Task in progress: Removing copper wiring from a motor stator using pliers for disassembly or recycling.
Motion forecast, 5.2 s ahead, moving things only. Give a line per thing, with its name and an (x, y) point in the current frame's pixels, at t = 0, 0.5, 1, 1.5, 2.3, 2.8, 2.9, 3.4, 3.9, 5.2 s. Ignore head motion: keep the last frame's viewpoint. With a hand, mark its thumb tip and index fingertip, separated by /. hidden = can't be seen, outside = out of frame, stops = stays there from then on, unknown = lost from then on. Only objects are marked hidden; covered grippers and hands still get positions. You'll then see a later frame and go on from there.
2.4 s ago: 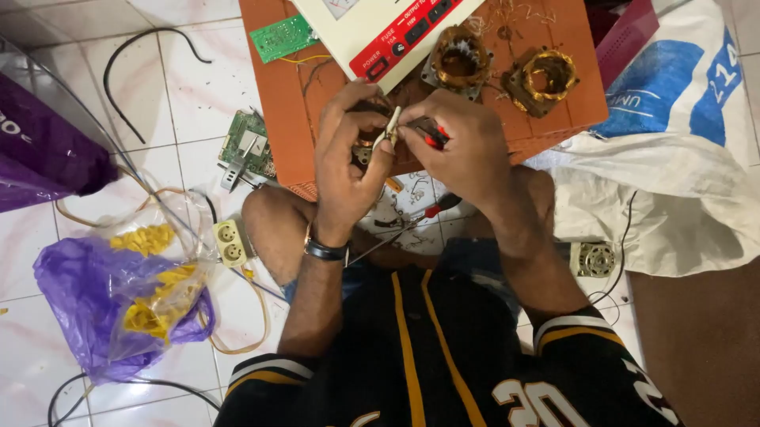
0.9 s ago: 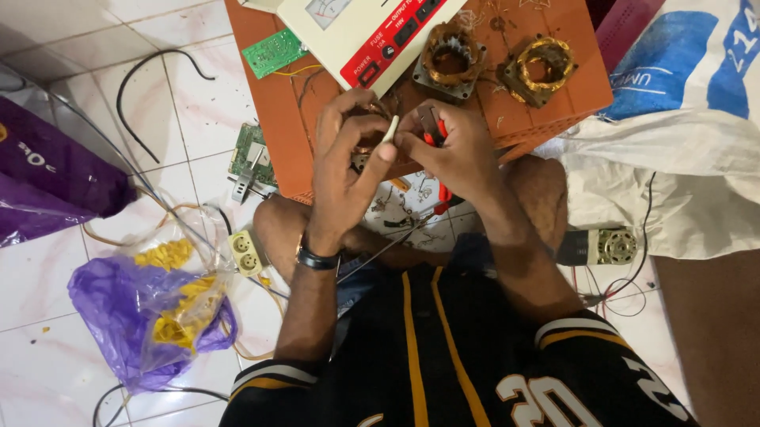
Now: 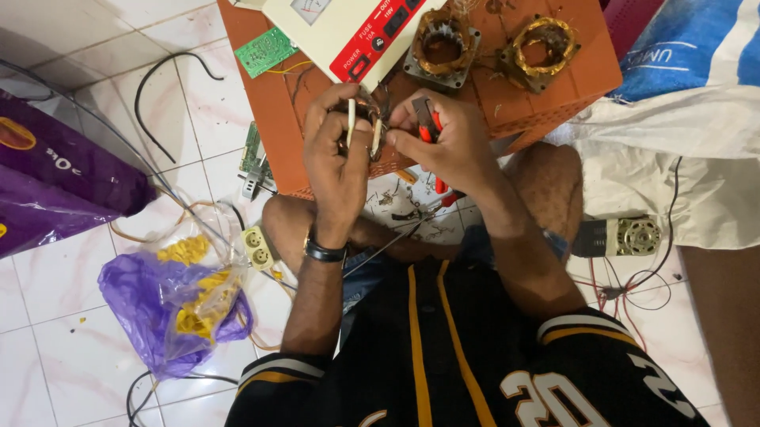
copper-wound motor stator: (360, 128) (348, 133) (347, 131) (346, 130) (339, 132) (351, 139) (353, 141) (360, 135) (341, 144) (335, 138)
red-handled pliers: (430, 128) (422, 131) (416, 125) (409, 140) (411, 135) (410, 125) (411, 123) (412, 126) (411, 127) (397, 123)
white-sleeved lead wires: (362, 126) (341, 136) (344, 131) (347, 127) (347, 127) (365, 135) (367, 135) (350, 121) (320, 107) (272, 99)
left hand: (363, 120)/(371, 136) (332, 123)/(345, 133) (345, 123)/(350, 136) (355, 120)/(358, 129) (328, 128)/(348, 141) (370, 163)/(368, 146) (378, 164)/(373, 141) (367, 139)/(372, 138) (305, 117)/(336, 113) (248, 105)/(267, 102)
right hand: (392, 137)/(395, 120) (384, 138)/(385, 125) (381, 135)/(384, 123) (377, 143)/(377, 137) (381, 141)/(379, 142) (381, 129)/(378, 112) (381, 127)/(380, 112) (370, 133)/(377, 118) (374, 141)/(379, 122) (348, 131)/(368, 110)

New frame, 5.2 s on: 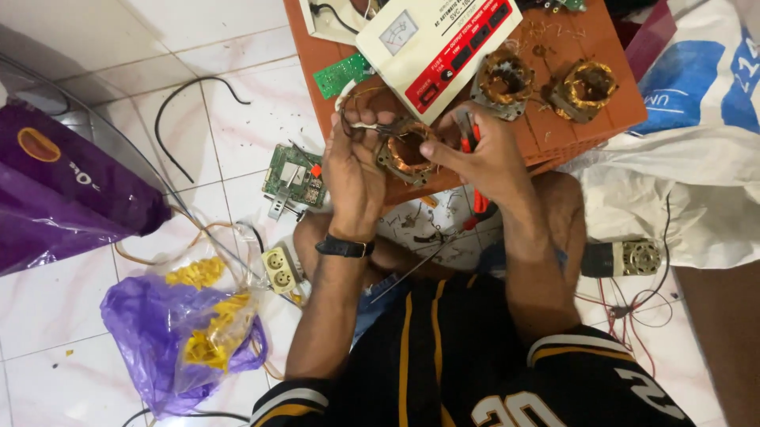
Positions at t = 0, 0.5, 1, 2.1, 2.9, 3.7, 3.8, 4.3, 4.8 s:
copper-wound motor stator: (407, 152) (414, 148) (424, 146) (415, 154) (414, 147) stops
red-handled pliers: (470, 140) (467, 133) (478, 133) (471, 136) (493, 144) (492, 170) (490, 172) (488, 177) (476, 164)
white-sleeved lead wires: (356, 113) (330, 135) (313, 142) hidden hidden hidden hidden hidden hidden
left hand: (331, 118)/(352, 115) (304, 128)/(318, 125) (278, 164)/(311, 152) (592, 229)/(613, 217) (430, 171)/(401, 117) (444, 165)/(434, 156) (445, 157)/(438, 152) (422, 143)/(427, 153) (419, 145)/(422, 150)
right hand: (424, 145)/(440, 128) (431, 140)/(438, 128) (443, 140)/(452, 129) (436, 149)/(444, 139) (457, 137)/(460, 111) (480, 174)/(468, 144) (478, 175)/(465, 141) (474, 177)/(462, 136) (454, 167)/(447, 122)

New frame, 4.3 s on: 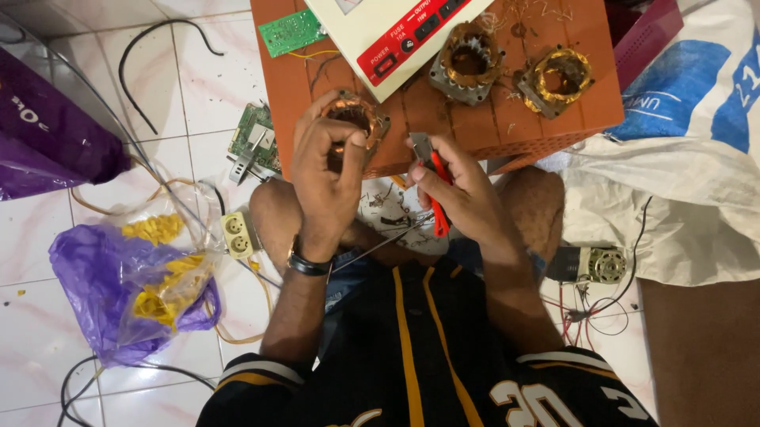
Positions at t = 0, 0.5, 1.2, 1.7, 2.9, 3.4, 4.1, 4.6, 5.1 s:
copper-wound motor stator: (354, 127) (353, 128) (345, 136) (345, 141) (345, 142) (346, 142) (342, 146) (344, 143) (346, 140)
red-handled pliers: (433, 172) (415, 158) (392, 157) (414, 165) (392, 184) (382, 177) (375, 178) (379, 180) (374, 164)
left hand: (356, 128)/(361, 139) (353, 129)/(359, 135) (351, 152)/(354, 157) (384, 167)/(363, 145) (336, 165)/(343, 162) (335, 166)/(338, 161) (327, 161)/(332, 159) (329, 158)/(334, 159) (341, 161)/(342, 165)
right hand: (417, 170)/(412, 124) (390, 158)/(390, 107) (370, 166)/(370, 127) (396, 181)/(408, 130) (379, 191)/(382, 171) (378, 191)/(380, 169) (381, 184)/(381, 174) (373, 190)/(382, 178) (361, 180)/(385, 157)

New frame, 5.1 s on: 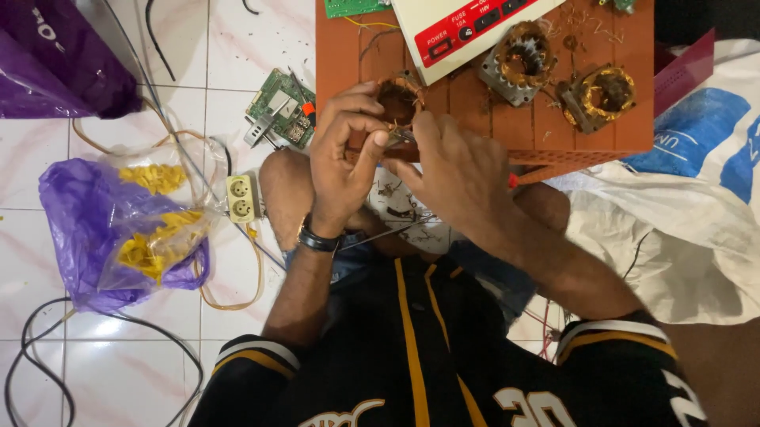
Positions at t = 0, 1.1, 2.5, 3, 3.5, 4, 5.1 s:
copper-wound motor stator: (395, 107) (400, 111) (413, 115) (408, 124) (402, 135) stops
red-handled pliers: (411, 140) (424, 151) (476, 214) (426, 250) (395, 273) (373, 289) (445, 165)
left hand: (387, 127)/(385, 132) (368, 123)/(375, 128) (425, 120)/(419, 130) (406, 110)/(397, 130) (386, 124)/(391, 136) (385, 121)/(392, 137) (406, 123)/(406, 139)
right hand: (395, 154)/(423, 134) (404, 154)/(449, 151) (448, 219)/(460, 224) (384, 265)/(402, 267) (367, 301)/(383, 290) (367, 301)/(373, 291) (414, 146)/(421, 143)

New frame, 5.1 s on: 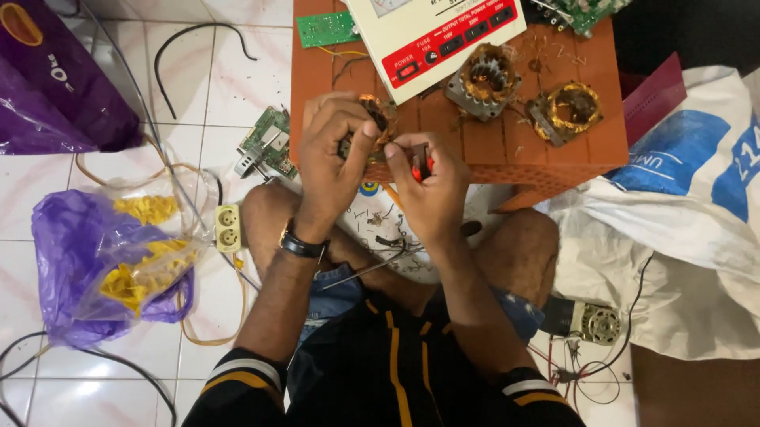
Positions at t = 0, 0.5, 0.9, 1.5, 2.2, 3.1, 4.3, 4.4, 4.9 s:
copper-wound motor stator: (367, 128) (369, 128) (377, 140) (376, 144) (378, 144) (380, 146) (385, 148) (386, 151) (392, 147)
red-handled pliers: (422, 166) (500, 278) (473, 214) (430, 172) (476, 183) (426, 163) stops
left hand: (373, 118)/(377, 137) (407, 154)/(360, 79) (394, 170)/(385, 94) (398, 175)/(392, 96) (399, 172)/(394, 105) (396, 181)/(390, 103) (394, 148)/(393, 145) (396, 145)/(395, 147) (399, 138)/(394, 144)
right hand: (389, 147)/(396, 145) (466, 292)/(479, 290) (437, 211)/(445, 209) (402, 165)/(409, 149) (442, 178)/(440, 171) (383, 202)/(431, 161) (386, 199)/(431, 160) stops

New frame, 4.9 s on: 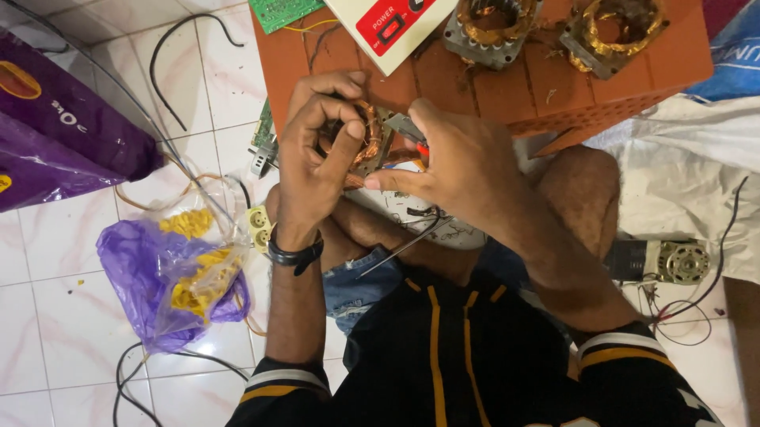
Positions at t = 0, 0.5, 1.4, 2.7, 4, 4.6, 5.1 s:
copper-wound motor stator: (357, 136) (361, 131) (365, 134) (359, 134) (347, 148) (351, 147) (354, 145)
red-handled pliers: (414, 139) (418, 147) (424, 148) (430, 125) (432, 149) (401, 157) (457, 167)
left hand: (362, 125)/(359, 132) (364, 120)/(360, 126) (367, 120)/(368, 115) (338, 110)/(339, 72) (309, 108)/(334, 75) (315, 108)/(343, 91) (311, 108)/(332, 83)
right hand: (369, 189)/(418, 139) (370, 183)/(421, 145) (378, 183)/(426, 150) (406, 127)/(415, 110) (394, 177)/(378, 140) (384, 145)/(371, 144) (411, 199)/(429, 188)

